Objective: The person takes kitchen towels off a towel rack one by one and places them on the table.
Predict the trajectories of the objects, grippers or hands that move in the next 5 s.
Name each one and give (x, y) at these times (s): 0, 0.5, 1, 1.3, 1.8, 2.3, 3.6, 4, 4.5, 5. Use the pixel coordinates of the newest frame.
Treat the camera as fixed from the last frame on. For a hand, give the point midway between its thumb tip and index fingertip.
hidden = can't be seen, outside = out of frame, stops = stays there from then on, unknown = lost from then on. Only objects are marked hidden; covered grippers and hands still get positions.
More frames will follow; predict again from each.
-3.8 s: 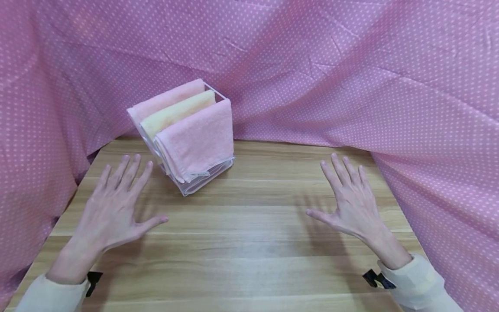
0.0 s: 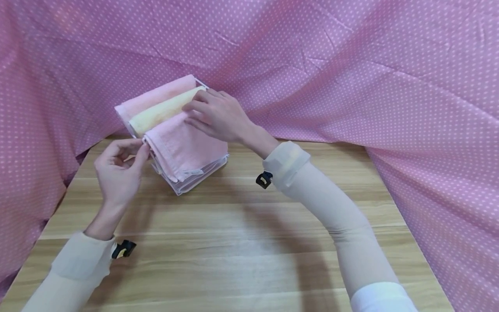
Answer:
pink towel: (189, 140) (190, 140) (188, 138) (189, 134) (192, 128) (194, 123) (207, 107) (222, 105) (244, 111) (256, 131)
right hand: (183, 116) (184, 117) (185, 115) (187, 109) (192, 101) (196, 95) (221, 75) (235, 72) (255, 76) (266, 103)

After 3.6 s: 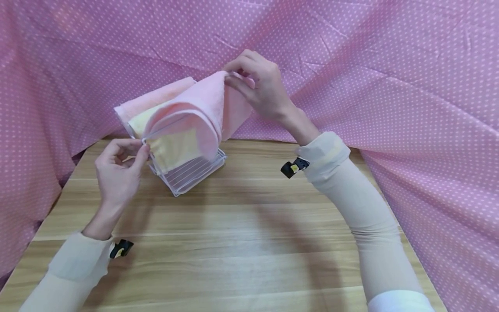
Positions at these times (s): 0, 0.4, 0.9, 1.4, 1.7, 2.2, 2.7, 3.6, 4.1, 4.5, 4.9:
pink towel: (207, 108) (222, 107) (244, 113) (255, 133) (258, 144) (260, 160) (263, 172) (261, 189) (260, 187) (261, 184) (259, 182)
right hand: (221, 77) (234, 75) (254, 79) (264, 105) (266, 119) (266, 138) (267, 152) (264, 170) (262, 168) (263, 164) (261, 160)

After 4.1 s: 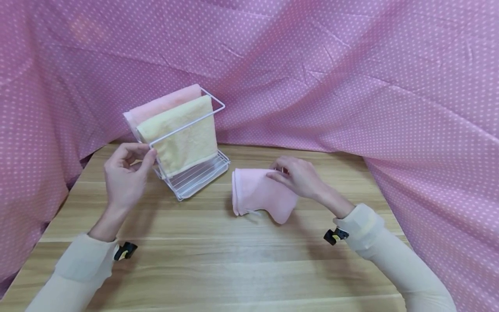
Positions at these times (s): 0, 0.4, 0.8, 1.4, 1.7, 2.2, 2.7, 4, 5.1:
pink towel: (264, 192) (264, 189) (262, 186) (261, 184) (262, 180) stops
right hand: (266, 173) (267, 168) (264, 164) (262, 160) (260, 156) (259, 153) (257, 156) (258, 146) (218, 114)

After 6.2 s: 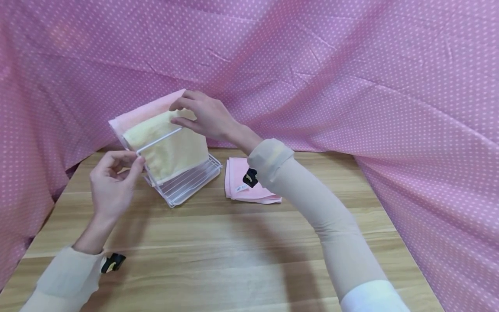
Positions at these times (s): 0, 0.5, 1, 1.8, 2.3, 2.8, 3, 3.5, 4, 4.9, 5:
yellow towel: (169, 142) (169, 142) (170, 143) (169, 141) (169, 139) (169, 134) (170, 133) (170, 128) (171, 122) (172, 107) (174, 103)
right hand: (169, 116) (163, 117) (160, 119) (160, 118) (163, 114) (167, 109) (168, 108) (170, 101) (173, 95) (181, 73) (183, 70)

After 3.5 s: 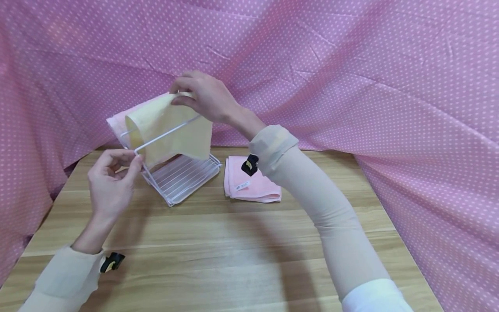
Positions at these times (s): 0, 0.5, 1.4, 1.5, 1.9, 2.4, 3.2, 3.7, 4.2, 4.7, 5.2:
yellow towel: (169, 127) (170, 121) (171, 106) (173, 102) (178, 92) (186, 85) (220, 84) (248, 98) (272, 118) (289, 136) (302, 162)
right hand: (169, 100) (172, 94) (180, 71) (181, 68) (189, 57) (197, 49) (231, 43) (259, 58) (283, 83) (301, 105) (311, 138)

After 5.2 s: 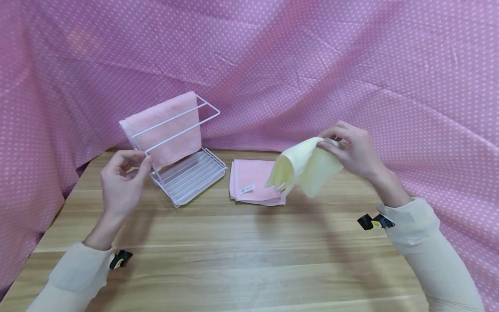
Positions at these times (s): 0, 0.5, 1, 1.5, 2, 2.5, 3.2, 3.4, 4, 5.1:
yellow towel: (307, 166) (316, 181) (328, 194) (338, 203) (333, 203) (326, 198) (322, 193) (321, 192) (319, 187) (316, 185)
right hand: (316, 143) (325, 162) (335, 176) (345, 184) (336, 181) (326, 172) (319, 167) (317, 166) (312, 162) (309, 164)

